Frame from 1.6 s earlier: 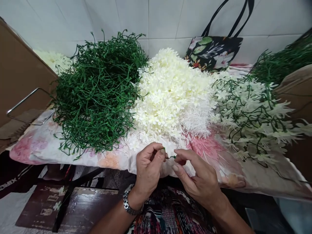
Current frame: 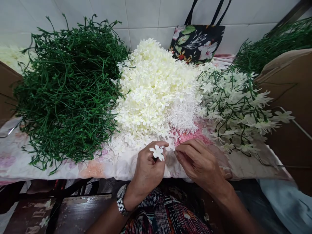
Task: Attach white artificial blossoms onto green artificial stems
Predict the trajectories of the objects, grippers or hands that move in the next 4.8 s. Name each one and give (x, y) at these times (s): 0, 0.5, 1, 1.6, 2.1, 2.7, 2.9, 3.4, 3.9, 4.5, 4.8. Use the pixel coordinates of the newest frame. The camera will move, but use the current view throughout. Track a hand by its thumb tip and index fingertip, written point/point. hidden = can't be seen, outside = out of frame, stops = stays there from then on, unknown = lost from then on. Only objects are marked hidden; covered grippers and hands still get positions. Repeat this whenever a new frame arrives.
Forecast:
green artificial stem with white blossoms: (156, 157) (160, 157) (150, 163) (158, 139) (154, 146) (157, 143) (157, 142) (149, 149) (150, 158) (151, 162) (145, 160)
small white artificial blossom: hidden hidden hidden hidden hidden hidden hidden (163, 145) (165, 154) (167, 156) (164, 160)
thin white plastic stamen: (173, 149) (172, 151) (169, 156) (174, 141) (174, 143) (174, 142) (174, 141) (169, 148) (168, 154) hidden hidden
left hand: (164, 151)/(170, 147) (169, 150)/(174, 154) (165, 154)/(168, 158) (152, 141)/(160, 140) (154, 142)/(160, 141) (150, 145)/(159, 134) (149, 145)/(158, 140) (159, 146)/(158, 148) (161, 154)/(161, 159) (163, 155)/(164, 157) (163, 156)/(161, 159)
right hand: (179, 150)/(174, 153) (176, 153)/(173, 155) (175, 158)/(170, 159) (178, 143)/(175, 144) (179, 144)/(177, 149) (179, 144)/(177, 148) (180, 143)/(177, 148) (176, 150)/(173, 156) (174, 153)/(171, 160) (172, 156)/(170, 164) (169, 160)/(166, 161)

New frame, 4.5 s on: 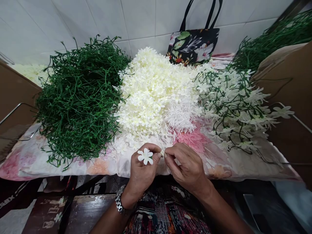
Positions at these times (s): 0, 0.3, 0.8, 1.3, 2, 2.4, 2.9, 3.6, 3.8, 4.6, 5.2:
green artificial stem with white blossoms: (149, 158) (143, 157) (141, 158) (151, 163) (143, 162) (146, 160) (147, 159) (142, 159) (144, 160) (150, 162) (146, 161)
small white artificial blossom: (163, 153) (159, 156) (159, 154) (159, 155) (155, 156) (152, 155) (152, 155) (154, 158) (155, 158) stops
left hand: (159, 152)/(161, 153) (159, 153)/(157, 155) (155, 155)/(157, 157) (156, 159)/(158, 151) (154, 159)/(157, 162) (152, 157)/(152, 164) (150, 158)/(151, 165) (152, 158)/(152, 164) (151, 158)/(154, 165) (147, 167)/(151, 169) (149, 164)/(152, 168)
right hand: (167, 153)/(165, 160) (164, 157)/(162, 157) (163, 155)/(161, 158) (163, 155)/(162, 160) (161, 156)/(158, 161) (157, 155)/(156, 160) (156, 154)/(156, 161) (161, 160)/(157, 152) (161, 158)/(156, 161) stops

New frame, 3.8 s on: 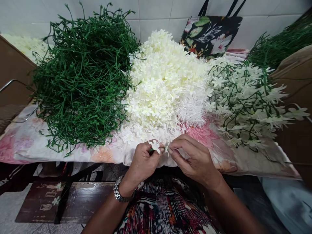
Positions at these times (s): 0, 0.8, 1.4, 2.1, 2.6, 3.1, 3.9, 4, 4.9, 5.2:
green artificial stem with white blossoms: (154, 150) (160, 153) (156, 151) (156, 152) (153, 150) (160, 156) hidden hidden hidden hidden
left hand: (162, 149)/(164, 156) (156, 157)/(162, 160) (159, 154)/(163, 159) (158, 152)/(160, 159) (159, 149)/(161, 157) (162, 152)/(169, 157) (157, 147)/(162, 138) (152, 146)/(157, 139) (124, 139)/(133, 137) (118, 133)/(125, 129)
right hand: (173, 149)/(168, 151) (170, 148)/(167, 151) (171, 148)/(169, 152) (170, 148)/(167, 151) (171, 149)/(169, 149) (176, 149)/(174, 155) outside outside (170, 140)/(170, 146) (173, 140)/(172, 144)

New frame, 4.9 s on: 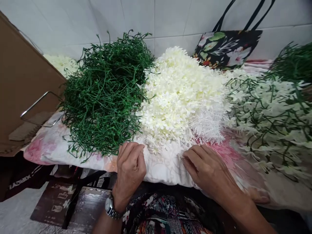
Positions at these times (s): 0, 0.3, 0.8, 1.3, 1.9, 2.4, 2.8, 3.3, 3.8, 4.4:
small white artificial blossom: hidden hidden hidden (169, 156) (172, 156) (176, 163) (176, 165) (175, 165) (227, 151) hidden
thin white plastic stamen: hidden (185, 155) (190, 154) (177, 158) (177, 155) hidden hidden hidden hidden hidden
left hand: (138, 151)/(146, 150) (133, 144)/(139, 141) (151, 149)/(156, 158) (164, 155)/(166, 159) (162, 155)/(168, 153) (178, 161)/(172, 161) (177, 164)/(174, 165) (171, 164)/(173, 169) (165, 161)/(172, 163) (167, 166)/(170, 176)
right hand: (186, 157)/(185, 162) (189, 157)/(187, 160) (194, 156)/(190, 154) (181, 159)/(179, 160) (181, 157)/(179, 159) (180, 163)/(178, 164) (179, 166)/(178, 166) (178, 172)/(177, 153) (230, 154)/(225, 154) (204, 158)/(200, 157)

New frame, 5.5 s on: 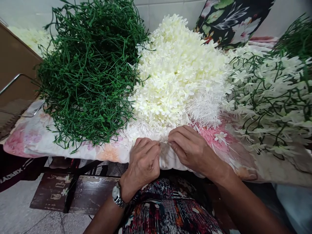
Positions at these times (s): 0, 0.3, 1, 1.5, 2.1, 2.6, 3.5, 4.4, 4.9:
small white artificial blossom: hidden (157, 147) (161, 149) (158, 149) (164, 152) (165, 154) (238, 127) (232, 129) (232, 129)
thin white plastic stamen: (166, 141) (169, 139) (164, 149) (163, 151) hidden hidden hidden hidden hidden
left hand: (156, 150)/(161, 156) (154, 147)/(159, 150) (159, 149)/(161, 150) (158, 148)/(158, 151) (161, 151)/(168, 154) (161, 153)/(165, 153) (159, 148)/(166, 147) (151, 144)/(160, 144) (154, 133)/(162, 136)
right hand: (173, 140)/(170, 146) (179, 139)/(174, 145) (170, 150)/(164, 155) (167, 153)/(162, 153) (170, 153)/(165, 157) (171, 156)/(167, 157) (249, 130)/(243, 132) (183, 145)/(175, 150) (184, 141)/(177, 144)

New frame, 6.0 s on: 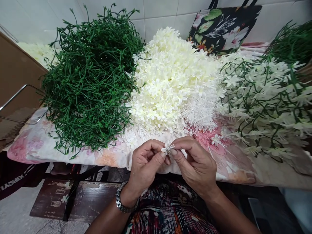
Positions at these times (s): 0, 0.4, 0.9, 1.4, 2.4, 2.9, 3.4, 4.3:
small white artificial blossom: (167, 150) (164, 152) (166, 156) (166, 156) (212, 136) (204, 132) stops
left hand: (166, 152)/(166, 155) (163, 149)/(164, 149) (165, 153)/(165, 153) (163, 154)/(165, 158) (152, 147)/(156, 155) (154, 146)/(158, 152) (157, 147)/(162, 151) (159, 142)/(167, 137)
right hand: (173, 150)/(173, 153) (172, 151)/(170, 155) (170, 154)/(167, 155) (171, 161)/(168, 148) (215, 141)/(213, 134) (209, 136)/(207, 137) (222, 139)/(218, 131) (178, 145)/(176, 150)

